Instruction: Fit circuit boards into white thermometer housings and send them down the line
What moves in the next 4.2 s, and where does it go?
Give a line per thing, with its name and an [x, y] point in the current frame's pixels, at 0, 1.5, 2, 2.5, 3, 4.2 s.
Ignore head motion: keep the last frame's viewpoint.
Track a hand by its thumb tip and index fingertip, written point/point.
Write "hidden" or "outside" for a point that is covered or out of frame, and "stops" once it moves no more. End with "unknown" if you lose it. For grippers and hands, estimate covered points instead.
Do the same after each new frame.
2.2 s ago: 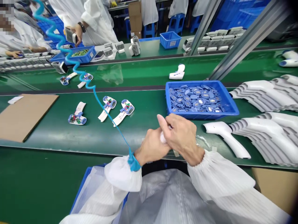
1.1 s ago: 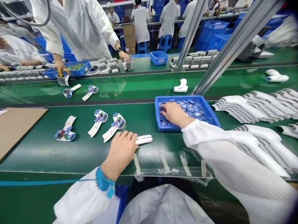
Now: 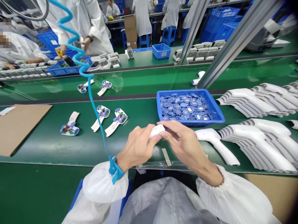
white thermometer housing: [156, 132] [161, 148] [134, 91] [188, 75] stops
thermometer half with circuit board: [105, 87] [105, 87] [105, 87] [138, 75] [171, 151] [168, 143]
small blue oval cap: hidden [179, 164] [155, 87] hidden hidden hidden
left hand: [159, 134]/[158, 132] [170, 151]/[159, 141] [125, 85]/[126, 93] [136, 87]/[134, 89] [174, 158]/[167, 144] [164, 140]/[164, 138]
right hand: [161, 131]/[157, 125] [165, 158]/[157, 151] [179, 148]/[177, 139] [164, 129]/[159, 127] [176, 156]/[170, 158] [219, 149]/[227, 146]

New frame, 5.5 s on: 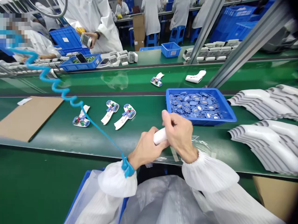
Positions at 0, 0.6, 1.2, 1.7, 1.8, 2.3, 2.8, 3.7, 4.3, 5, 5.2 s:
thermometer half with circuit board: [159, 137] [148, 129] [137, 124] [183, 138] [190, 140] [192, 129] [195, 131] [188, 140] [187, 149] [163, 145] [157, 144]
white housing cover shell: [160, 135] [150, 134] [133, 122] [178, 139] [184, 141] [186, 130] [190, 133] [185, 141] [184, 150] [162, 147] [157, 145]
thermometer half with circuit board: [157, 80] [163, 76] [142, 114] stops
small blue oval cap: hidden hidden hidden [189, 106] [183, 113] [189, 127] hidden hidden [185, 159] hidden hidden
left hand: [168, 143]/[164, 138] [145, 139]/[145, 135] [140, 130]/[133, 128] [178, 127]/[176, 136] [184, 125]/[183, 135] [183, 132]/[181, 131] [183, 137]/[179, 134] [181, 146]/[174, 139] [162, 129]/[158, 143] [149, 120]/[151, 134] [148, 128]/[142, 138]
right hand: [163, 113]/[166, 130] [160, 83]/[163, 80] [187, 100]/[187, 100] [189, 105]/[185, 104] [190, 111]/[186, 111] [193, 130]/[185, 118] [186, 134]/[180, 129] [183, 143]/[178, 137] [173, 152]/[168, 148] [155, 150]/[155, 151] [157, 141]/[158, 147]

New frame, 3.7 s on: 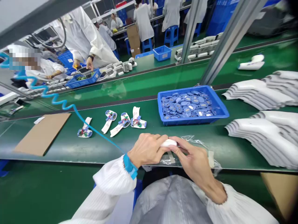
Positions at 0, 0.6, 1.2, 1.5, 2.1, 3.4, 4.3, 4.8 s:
thermometer half with circuit board: [167, 143] [163, 151] [146, 149] [139, 149] [149, 86] stops
white housing cover shell: [167, 144] [163, 153] [146, 151] [139, 150] [149, 86] stops
thermometer half with circuit board: [137, 120] [137, 120] [137, 120] [137, 120] [140, 116] [165, 136] [173, 142] [171, 144]
white housing cover shell: [268, 128] [268, 128] [268, 128] [268, 128] [268, 128] [268, 128] [220, 133] [170, 149]
left hand: [171, 147]/[167, 142] [153, 133]/[151, 147] [141, 125]/[145, 138] [141, 133]/[137, 142] [128, 104]/[124, 107] [164, 139]/[165, 136] [167, 134]/[171, 140] [172, 148]/[171, 139]
right hand: [172, 145]/[169, 139] [164, 155]/[161, 151] [149, 154]/[151, 155] [150, 145]/[152, 151] [137, 126]/[143, 124] [193, 142]/[193, 148] [225, 143]/[231, 133] [173, 156]/[174, 145]

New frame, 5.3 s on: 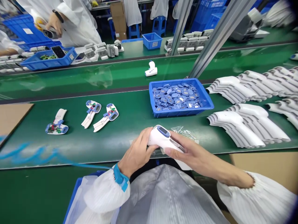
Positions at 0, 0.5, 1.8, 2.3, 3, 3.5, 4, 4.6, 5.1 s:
thermometer half with circuit board: [164, 137] [161, 140] [140, 130] [142, 126] [155, 124] [156, 138] [146, 143] [113, 96] [109, 75]
white housing cover shell: [163, 141] [159, 144] [140, 131] [141, 125] [155, 124] [156, 139] [146, 145] [113, 96] [109, 75]
thermometer half with circuit board: [108, 116] [108, 116] [108, 116] [108, 116] [108, 116] [108, 116] [108, 116] [108, 116] [131, 116]
small blue oval cap: hidden hidden [162, 98] [163, 100] [166, 122] [169, 143] [147, 111] [128, 83] hidden
left hand: [157, 144]/[155, 129] [153, 145]/[150, 130] [135, 134]/[135, 126] [142, 116]/[142, 119] [158, 126]/[157, 124] [149, 119]/[142, 133] [136, 118]/[142, 132] [98, 85]/[100, 101] [126, 130]/[127, 129]
right hand: [166, 149]/[159, 133] [163, 156]/[155, 137] [161, 100]/[163, 99] [163, 96]/[159, 96] [162, 122]/[156, 119] [160, 142]/[157, 136] [147, 146]/[149, 148] [148, 128]/[149, 123] [125, 122]/[125, 129]

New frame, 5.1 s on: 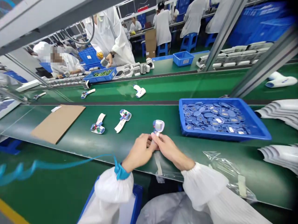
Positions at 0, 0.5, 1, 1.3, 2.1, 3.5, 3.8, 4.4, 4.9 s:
thermometer half with circuit board: [158, 129] [187, 150] [200, 158] [195, 153] [199, 148] [204, 149] [205, 149] [205, 163] [196, 153]
white housing cover shell: [289, 154] [289, 154] [289, 154] [289, 154] [289, 154] [289, 154] [289, 154] outside [261, 159]
left hand: [153, 143]/[153, 141] [198, 159]/[188, 151] [208, 164]/[203, 159] [194, 145]/[190, 145] [202, 153]/[198, 141] [201, 150]/[200, 137] [203, 150]/[204, 140] [214, 159]/[205, 159] [200, 147]/[200, 150]
right hand: [154, 135]/[151, 140] [200, 159]/[192, 151] [220, 162]/[210, 162] [235, 154]/[233, 154] [211, 159]/[200, 152] [214, 157]/[207, 166] [216, 158]/[209, 166] [289, 165]/[297, 159] [271, 174]/[269, 160]

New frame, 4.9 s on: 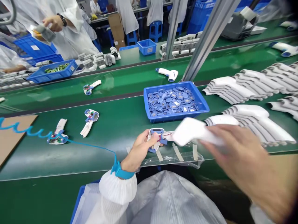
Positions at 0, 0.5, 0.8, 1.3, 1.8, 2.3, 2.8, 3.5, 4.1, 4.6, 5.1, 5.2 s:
thermometer half with circuit board: [159, 138] [158, 138] [139, 144] [133, 142] [132, 141] [120, 104] [122, 80] [146, 140] [154, 138] [155, 138] [156, 148] [155, 145]
white housing cover shell: [196, 131] [157, 142] [132, 149] [126, 147] [126, 144] [118, 102] [122, 79] [143, 143] [152, 141] [153, 140] [155, 150] [153, 147]
small blue oval cap: hidden hidden hidden hidden hidden hidden [175, 103] [154, 139] [162, 137] [164, 136] [174, 148] [176, 150]
left hand: [159, 132]/[162, 134] [160, 143]/[156, 138] [148, 147]/[147, 143] [140, 146]/[139, 138] [135, 144]/[130, 143] [121, 108]/[119, 103] [124, 86]/[120, 84] [152, 145]/[148, 142] [159, 143]/[154, 141] [158, 141]/[156, 136] [152, 131]/[148, 145] [150, 135]/[148, 141]
right hand: [206, 140]/[205, 129] [161, 144]/[158, 133] [128, 128]/[140, 139] [127, 123]/[137, 139] [131, 116]/[137, 127] [153, 99]/[153, 102] [175, 101]/[173, 100] [154, 140]/[149, 133] [164, 139]/[154, 132] [164, 138]/[156, 132] [159, 150]/[164, 153] [162, 142]/[166, 152]

